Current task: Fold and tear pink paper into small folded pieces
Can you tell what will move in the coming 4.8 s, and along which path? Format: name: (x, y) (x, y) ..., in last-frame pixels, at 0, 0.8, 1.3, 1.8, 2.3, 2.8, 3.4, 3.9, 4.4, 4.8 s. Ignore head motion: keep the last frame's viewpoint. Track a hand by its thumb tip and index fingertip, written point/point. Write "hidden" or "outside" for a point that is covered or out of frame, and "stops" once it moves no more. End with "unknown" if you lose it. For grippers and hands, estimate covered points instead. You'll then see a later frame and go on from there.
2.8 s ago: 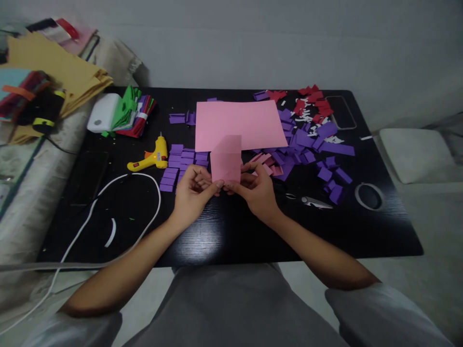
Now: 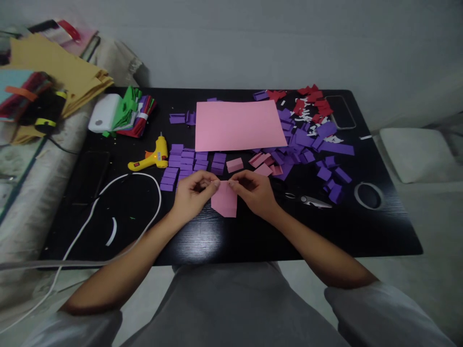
small folded pink paper: (225, 199) (223, 200) (221, 190) (227, 192) (228, 193) (226, 198) (227, 190) (230, 186) (234, 204) (229, 199)
left hand: (220, 181)/(218, 184) (221, 182)/(219, 184) (213, 173)/(212, 177) (226, 184)/(220, 184) (225, 182)/(219, 186) (224, 181)/(221, 184) (218, 173)/(218, 176) (219, 173)/(217, 179) (226, 187)/(224, 189) (221, 180)/(219, 184)
right hand: (228, 182)/(230, 184) (224, 182)/(227, 183) (222, 190)/(226, 182) (226, 186)/(224, 183) (225, 183)/(225, 184) (222, 187)/(222, 190) (227, 181)/(226, 184) (231, 175)/(231, 179) (223, 182)/(225, 184) (228, 178)/(231, 183)

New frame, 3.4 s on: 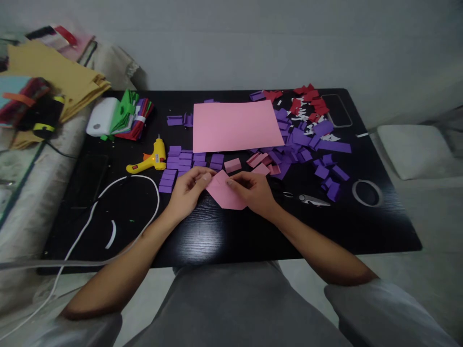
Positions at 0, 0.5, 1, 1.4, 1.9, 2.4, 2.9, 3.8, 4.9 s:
small folded pink paper: (225, 191) (228, 186) (232, 204) (228, 199) (221, 197) (217, 200) (219, 188) (223, 184) (221, 184)
left hand: (216, 173)/(216, 177) (217, 174)/(215, 179) (224, 187)/(222, 190) (219, 180)/(217, 185) (221, 180)/(217, 182) (222, 182)/(217, 185) (223, 184)/(219, 179) (223, 185)/(208, 167) (212, 182)/(216, 179)
right hand: (225, 182)/(224, 185) (229, 175)/(229, 180) (221, 183)/(223, 185) (225, 178)/(229, 183) (224, 180)/(227, 179) (219, 188)/(224, 185) (225, 182)/(235, 175) (227, 180)/(228, 168) (225, 182)/(232, 173)

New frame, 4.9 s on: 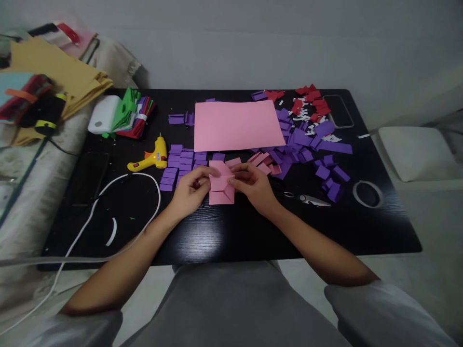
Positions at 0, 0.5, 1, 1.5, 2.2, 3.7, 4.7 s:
left hand: (213, 181)/(216, 178) (222, 185)/(216, 174) (219, 181)/(215, 173) (218, 182)/(216, 174) (216, 180)/(216, 173) (220, 179)/(217, 183) (213, 179)/(217, 174)
right hand: (226, 181)/(233, 172) (226, 181)/(227, 174) (226, 180)/(226, 176) (229, 179)/(230, 175) (226, 181)/(229, 177) (224, 182)/(226, 182) (227, 182)/(224, 171)

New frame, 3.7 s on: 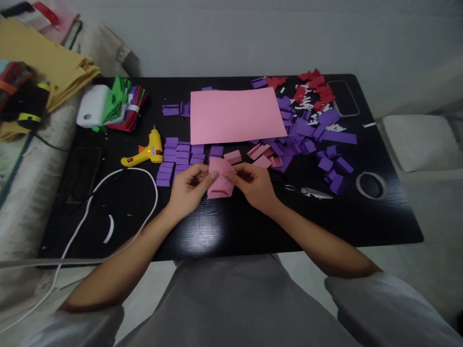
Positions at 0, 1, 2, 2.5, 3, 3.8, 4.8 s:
small folded pink paper: (220, 178) (219, 168) (221, 161) (215, 165) (217, 170) (218, 166) (223, 163)
left hand: (218, 173)/(215, 177) (211, 173)/(215, 168) (217, 174)/(199, 166) (219, 173)/(202, 158) (218, 172)/(201, 157) (216, 172)/(207, 155) (219, 177)/(208, 160)
right hand: (223, 176)/(224, 176) (225, 176)/(222, 164) (225, 173)/(240, 169) (223, 175)/(237, 171) (223, 174)/(232, 155) (225, 171)/(226, 173) (232, 162)/(236, 170)

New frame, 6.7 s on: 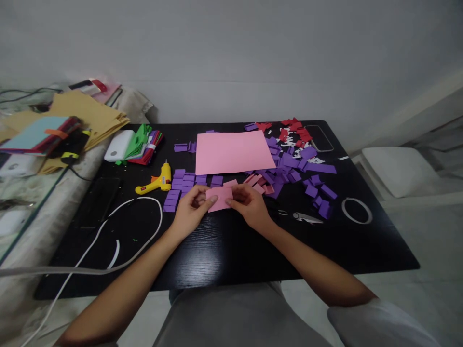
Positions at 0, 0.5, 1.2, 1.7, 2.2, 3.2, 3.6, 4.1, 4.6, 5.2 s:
left hand: (217, 199)/(212, 194) (216, 197)/(214, 193) (217, 203)/(213, 202) (219, 202)/(217, 198) (218, 201)/(213, 194) (222, 203)/(214, 205) (219, 198)/(213, 199) (220, 200)/(208, 193) (220, 200)/(214, 194) (223, 204)/(213, 203)
right hand: (224, 201)/(230, 192) (227, 199)/(227, 194) (224, 201)/(228, 196) (224, 201)/(226, 197) (225, 199)/(225, 197) (223, 200)/(231, 199) (224, 200)/(232, 200) (223, 200)/(234, 198) (222, 204)/(226, 198) (222, 204)/(225, 201)

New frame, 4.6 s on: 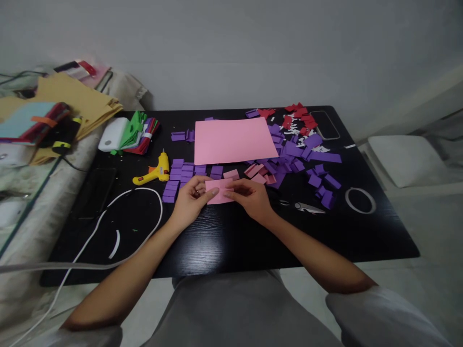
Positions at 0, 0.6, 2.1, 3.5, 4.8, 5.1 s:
left hand: (220, 191)/(213, 184) (223, 194)/(212, 193) (222, 194)/(219, 195) (221, 193)/(220, 184) stops

